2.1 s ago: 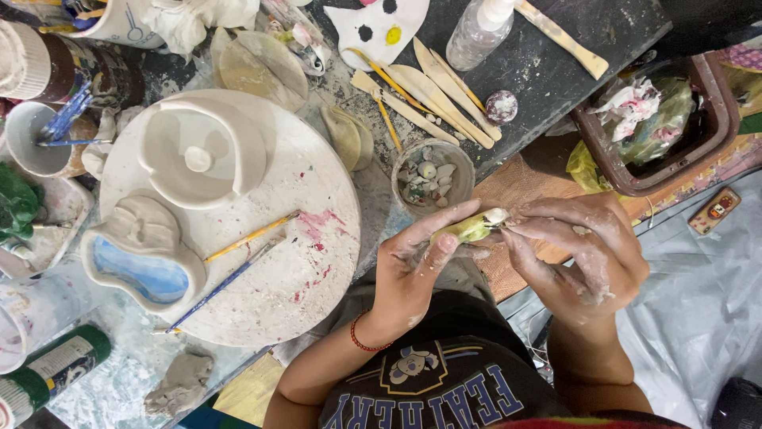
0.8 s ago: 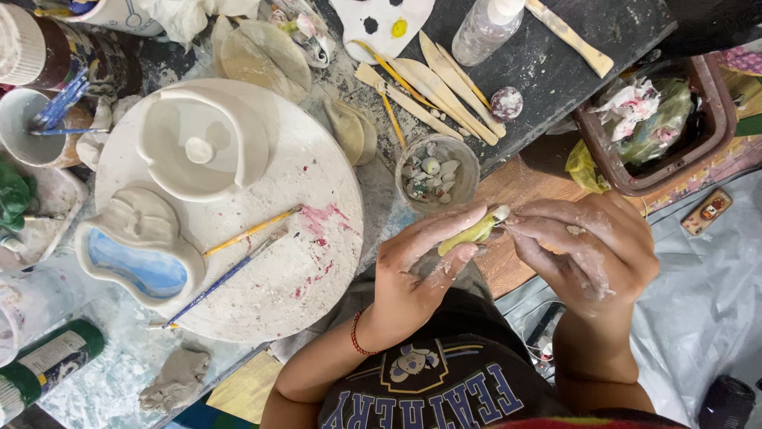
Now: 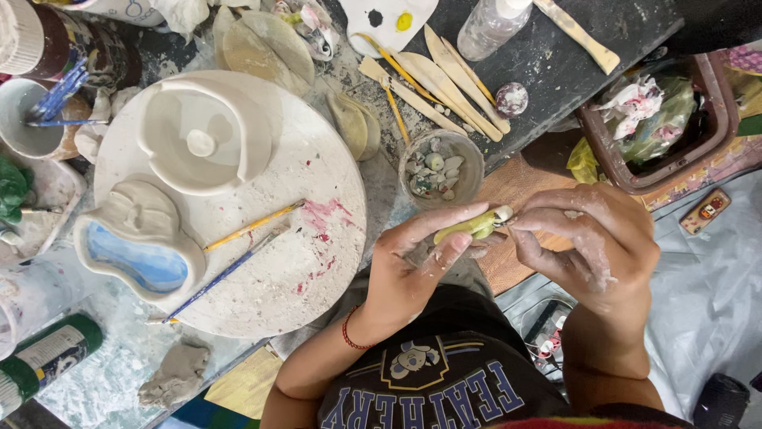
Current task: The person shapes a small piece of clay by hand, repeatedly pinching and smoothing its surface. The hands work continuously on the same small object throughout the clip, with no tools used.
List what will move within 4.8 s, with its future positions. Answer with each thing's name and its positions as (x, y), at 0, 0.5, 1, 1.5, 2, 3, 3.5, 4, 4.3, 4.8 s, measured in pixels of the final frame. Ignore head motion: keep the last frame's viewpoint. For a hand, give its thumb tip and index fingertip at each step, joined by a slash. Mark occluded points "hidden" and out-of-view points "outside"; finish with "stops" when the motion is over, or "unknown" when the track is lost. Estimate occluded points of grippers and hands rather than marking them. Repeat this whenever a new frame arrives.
small yellow-green paint tube: (474, 225) (474, 221) (473, 217) (475, 217) (506, 214) (495, 228) (486, 224) (467, 213) (455, 210) (452, 208)
left hand: (465, 240)/(476, 211) (455, 232)/(473, 209) (456, 228)/(471, 204) (452, 229)/(464, 208) (492, 229)/(501, 200) (492, 243)/(498, 220) (484, 239)/(489, 212) (462, 231)/(463, 201) (447, 227)/(444, 200) (441, 224)/(442, 195)
right hand: (504, 220)/(523, 216) (501, 226)/(526, 210) (498, 217)/(520, 206) (508, 219)/(536, 213) (647, 182)/(645, 178) (521, 224)/(547, 222) (503, 219)/(532, 215) (517, 223)/(541, 213) (515, 215)/(529, 211) (523, 217)/(545, 211)

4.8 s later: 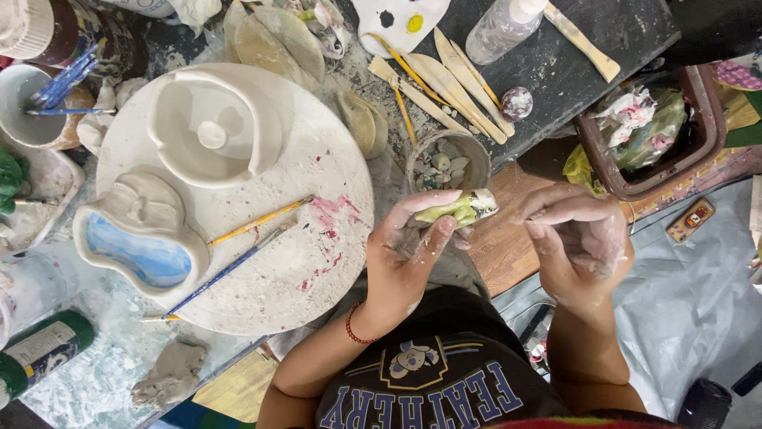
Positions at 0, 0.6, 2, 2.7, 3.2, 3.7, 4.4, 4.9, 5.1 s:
small yellow-green paint tube: (461, 209) (511, 211) (532, 212) (520, 212) (520, 212) (515, 211) (525, 217) (523, 222) (525, 212)
left hand: (450, 225)/(451, 196) (504, 226)/(509, 198) (521, 235)/(539, 207) (513, 232)/(520, 199) (508, 234)/(524, 200) (510, 231)/(511, 196) (513, 240)/(517, 200) (515, 242)/(525, 219) (511, 238)/(522, 220)
right hand: (531, 219)/(553, 213) (633, 170)/(644, 165) (550, 205)/(567, 214) (535, 212)/(561, 214) (539, 205)/(554, 209) (534, 217)/(553, 222) (592, 216)/(614, 215) (537, 218)/(553, 214) (534, 216)/(548, 211)

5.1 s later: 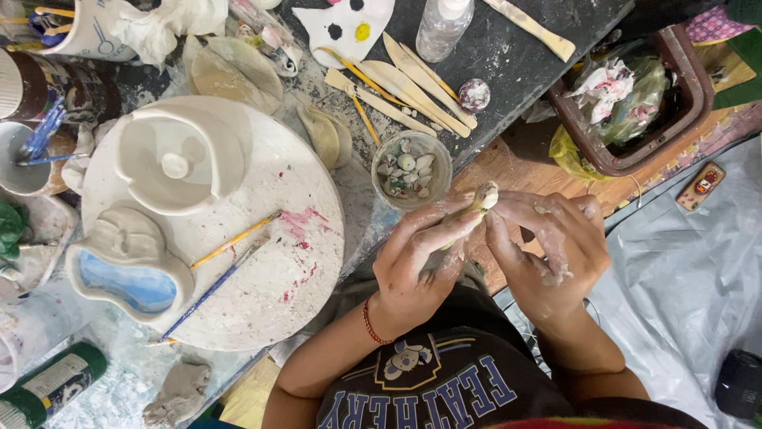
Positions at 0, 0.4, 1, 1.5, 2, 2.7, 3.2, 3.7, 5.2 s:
small yellow-green paint tube: (477, 207) (474, 204) (458, 214) (450, 207) (455, 209) (444, 218) (429, 221) (405, 211) (404, 213)
left hand: (468, 235)/(469, 216) (469, 229)/(468, 210) (458, 229)/(458, 203) (453, 229)/(445, 194) (450, 228)/(446, 192) (442, 234)/(437, 201) (428, 241)/(416, 203) (407, 230)/(397, 197) (380, 192)/(392, 200)
right hand: (491, 209)/(499, 204) (486, 208)/(497, 204) (484, 207)/(491, 204) (485, 210)/(496, 206) (522, 190)/(529, 178) (484, 220)/(491, 213) (457, 226)/(466, 201) (440, 201)/(437, 196) (460, 162)/(417, 184)

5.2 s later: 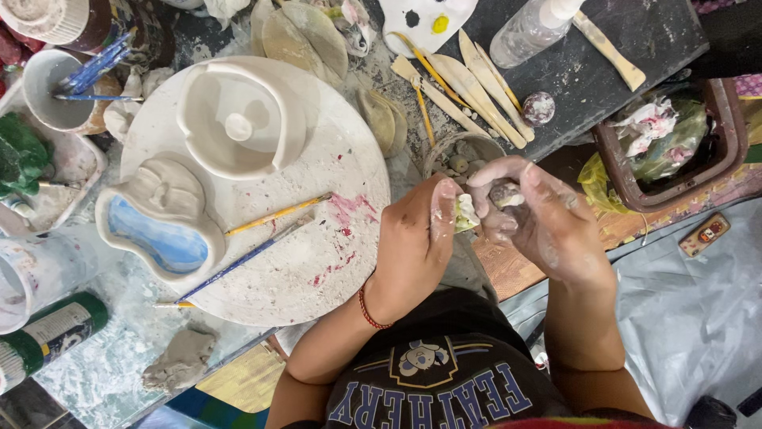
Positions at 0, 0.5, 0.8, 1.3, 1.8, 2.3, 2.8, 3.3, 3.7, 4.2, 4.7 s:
small yellow-green paint tube: (466, 212) (457, 211) (456, 202) (478, 192) (466, 187) (463, 196) (437, 190) (441, 198) (472, 230) (487, 236) (483, 218)
tiny yellowish fragment: hidden hidden hidden hidden hidden hidden (496, 184) (497, 203) (525, 252) (543, 241) (559, 229)
left hand: (450, 187)/(453, 198) (436, 190)/(451, 199) (445, 202)/(458, 186) (467, 199)/(463, 186) (455, 199)/(460, 185) (447, 197)/(450, 186) (469, 202)/(452, 171) (487, 209)/(452, 179) (507, 249)/(481, 212) (524, 254)/(493, 220) (524, 243)/(496, 203)
right hand: (537, 172)/(482, 185) (496, 177)/(469, 171) (491, 190)/(481, 167) (473, 204)/(508, 179) (455, 198)/(478, 177) (481, 186)/(481, 173) (506, 172)/(500, 182) (496, 196)/(512, 192) (517, 260)/(544, 241) (565, 229)/(548, 230) (567, 207)/(545, 224)

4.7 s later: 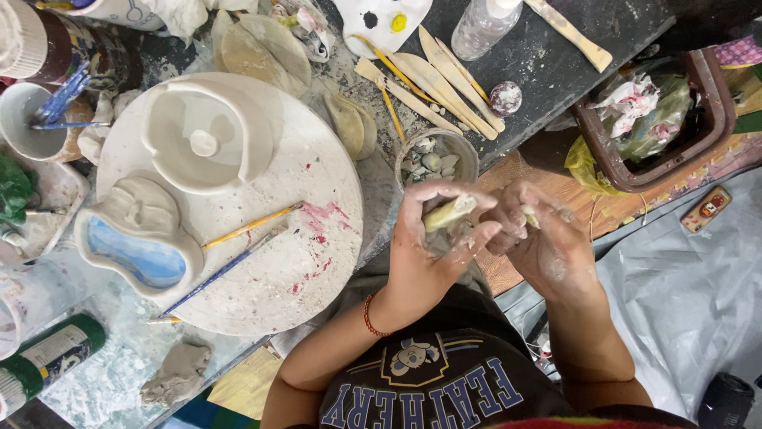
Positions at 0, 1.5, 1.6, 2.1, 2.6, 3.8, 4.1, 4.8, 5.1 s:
small yellow-green paint tube: (449, 212) (436, 214) (435, 212) (430, 212) (432, 235) (442, 223) (439, 218) (436, 210) (404, 198)
tiny yellowish fragment: (530, 217) (491, 211) (491, 212) (491, 214) (489, 213) (501, 223) (493, 224) (494, 233) (501, 216)
left hand: (492, 234)/(460, 196) (474, 216)/(448, 196) (474, 215)/(448, 195) (468, 215)/(441, 197) (464, 228)/(451, 216) (480, 233)/(457, 209) (477, 234)/(454, 211) (461, 223)/(450, 203) (443, 195)/(419, 177)
right hand: (536, 193)/(516, 213) (503, 213)/(517, 202) (503, 216)/(519, 204) (487, 220)/(508, 203) (490, 206)/(508, 207) (507, 229)/(525, 218) (500, 226)/(515, 212) (491, 229)/(516, 223) (498, 215)/(521, 207)

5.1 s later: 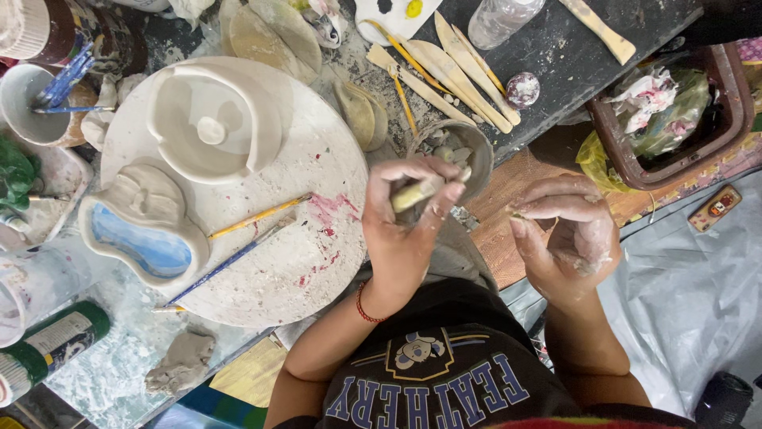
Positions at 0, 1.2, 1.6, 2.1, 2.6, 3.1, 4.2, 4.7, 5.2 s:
small yellow-green paint tube: (416, 193) (434, 229) (436, 223) (437, 214) (444, 221) (440, 229) (448, 218) (443, 223) (473, 226)
tiny yellowish fragment: (514, 213) (491, 226) (494, 221) (490, 217) (496, 226) (495, 225) (503, 234) (499, 236) (527, 248)
left hand: (456, 191)/(432, 171) (475, 233)/(448, 215) (477, 229)/(449, 207) (476, 222)/(450, 200) (483, 230)/(458, 209) (481, 229)/(452, 216) (485, 232)/(465, 207) (484, 237)/(457, 211) (511, 246)/(490, 218)
right hand: (511, 213)/(536, 205) (484, 231)/(503, 216) (489, 220)/(516, 207) (492, 229)/(508, 218) (502, 229)/(522, 218) (501, 217)/(523, 213) (517, 241)/(525, 232) (524, 241)/(530, 234) (526, 253)/(551, 250)

